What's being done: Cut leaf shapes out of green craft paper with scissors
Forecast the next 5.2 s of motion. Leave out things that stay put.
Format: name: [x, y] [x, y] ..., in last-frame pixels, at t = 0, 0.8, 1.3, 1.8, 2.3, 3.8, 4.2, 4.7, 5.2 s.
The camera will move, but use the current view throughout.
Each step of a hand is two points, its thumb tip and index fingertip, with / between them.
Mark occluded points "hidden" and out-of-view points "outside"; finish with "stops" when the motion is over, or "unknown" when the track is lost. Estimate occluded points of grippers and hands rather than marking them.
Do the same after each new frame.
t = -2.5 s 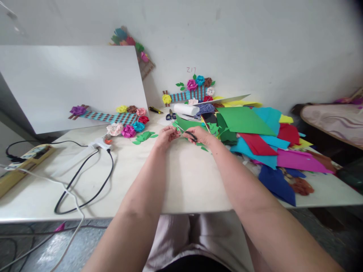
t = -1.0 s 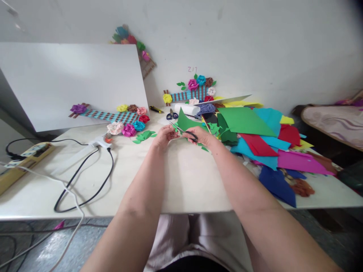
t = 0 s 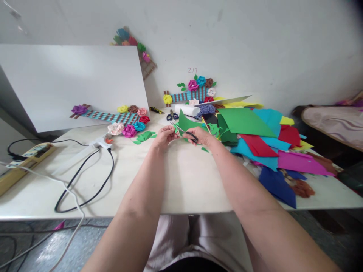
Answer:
black-handled scissors: [185, 133] [186, 132] [187, 133] [187, 131] [187, 131] [189, 133] [188, 136] [189, 141] [189, 141]
right hand: [182, 137]/[187, 139] [183, 137]/[188, 139] [185, 137]/[187, 139] [185, 135]/[185, 136] [185, 134]/[187, 138] [189, 135]/[190, 134] [189, 138]/[191, 137] [184, 131]/[183, 134] [181, 132]/[180, 134]

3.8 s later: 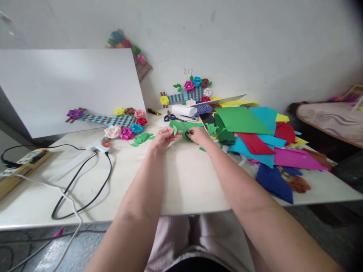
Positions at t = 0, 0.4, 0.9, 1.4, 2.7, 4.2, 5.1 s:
black-handled scissors: [187, 134] [186, 137] [186, 142] [186, 142] [186, 142] [186, 142] [185, 137]
right hand: [186, 135]/[188, 135] [187, 139]/[189, 138] [181, 132]/[181, 135] [179, 133]/[177, 135] [181, 133]/[179, 136] [176, 135]/[179, 138] [191, 141]/[188, 138]

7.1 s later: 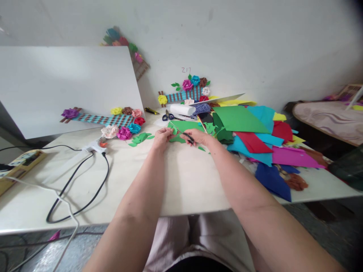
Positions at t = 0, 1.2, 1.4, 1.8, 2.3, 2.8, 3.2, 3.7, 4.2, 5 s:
right hand: [179, 137]/[185, 141] [180, 138]/[184, 140] [181, 138]/[184, 140] [179, 137]/[183, 139] [178, 131]/[182, 133] [176, 133]/[183, 140] [175, 134]/[183, 141] [174, 135]/[183, 141] [174, 135]/[183, 141] [176, 133]/[181, 135]

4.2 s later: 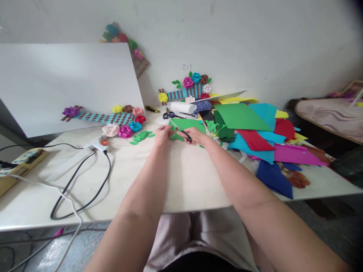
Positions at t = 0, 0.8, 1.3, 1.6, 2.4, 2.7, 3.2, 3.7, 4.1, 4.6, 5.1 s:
black-handled scissors: [182, 131] [184, 127] [189, 122] [191, 121] [189, 121] [188, 123] [187, 129] stops
left hand: [173, 125]/[170, 128] [175, 124]/[171, 127] [180, 128]/[175, 130] [181, 132]/[178, 132] [181, 128]/[176, 131] [177, 125]/[172, 129] [175, 125]/[171, 128] stops
right hand: [175, 133]/[184, 139] [177, 131]/[182, 133] [181, 125]/[183, 123] [183, 124]/[184, 121] [182, 123]/[183, 118] [181, 126]/[183, 124] [181, 133]/[188, 137] stops

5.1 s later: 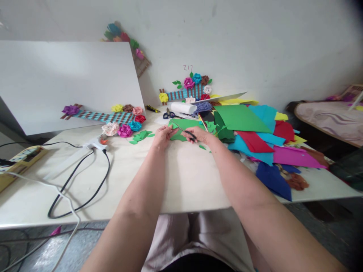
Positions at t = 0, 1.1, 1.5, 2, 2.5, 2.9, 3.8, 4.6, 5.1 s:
black-handled scissors: [184, 131] [184, 131] [184, 131] [187, 127] [190, 123] [187, 122] [184, 131] stops
left hand: [174, 126]/[169, 130] [173, 125]/[168, 130] [173, 125]/[168, 129] [175, 126]/[171, 128] [178, 129]/[174, 130] [180, 130]/[175, 131] [176, 126]/[171, 130] stops
right hand: [180, 135]/[185, 138] [182, 135]/[182, 137] [181, 135]/[181, 136] [182, 132]/[184, 132] [184, 129]/[184, 125] [183, 131]/[181, 125] [179, 134]/[185, 138] stops

